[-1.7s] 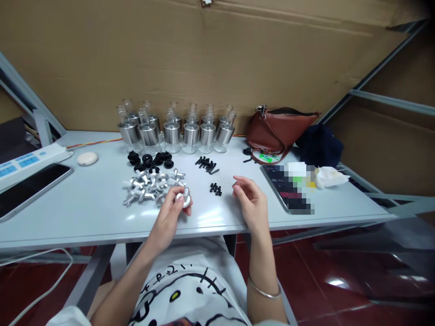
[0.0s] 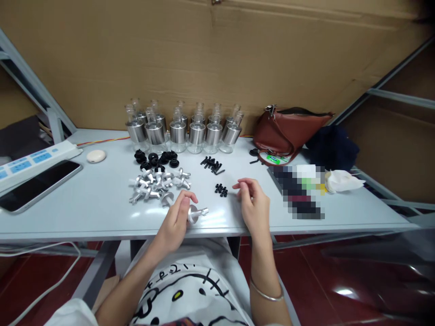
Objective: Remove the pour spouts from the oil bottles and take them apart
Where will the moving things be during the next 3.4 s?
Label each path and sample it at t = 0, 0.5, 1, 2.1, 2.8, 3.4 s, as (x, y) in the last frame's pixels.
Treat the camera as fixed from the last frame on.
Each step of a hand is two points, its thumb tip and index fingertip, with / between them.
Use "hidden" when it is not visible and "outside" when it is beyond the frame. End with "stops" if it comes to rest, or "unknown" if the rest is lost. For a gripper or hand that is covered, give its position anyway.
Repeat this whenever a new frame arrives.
silver pour spout: (195, 214) (193, 216) (194, 226) (188, 221) (209, 193) (183, 196)
black round cap: hidden hidden hidden (169, 209) (111, 185) (134, 166)
left hand: (188, 196)/(195, 206) (188, 194)/(193, 194) (185, 204)/(185, 201) (149, 185)/(148, 182) (110, 185)/(105, 181) (130, 167)/(135, 167)
right hand: (240, 185)/(235, 186) (194, 220)/(196, 224) (202, 230)/(211, 243) (205, 233)/(195, 226) (210, 199)/(206, 189) (186, 206)/(183, 199)

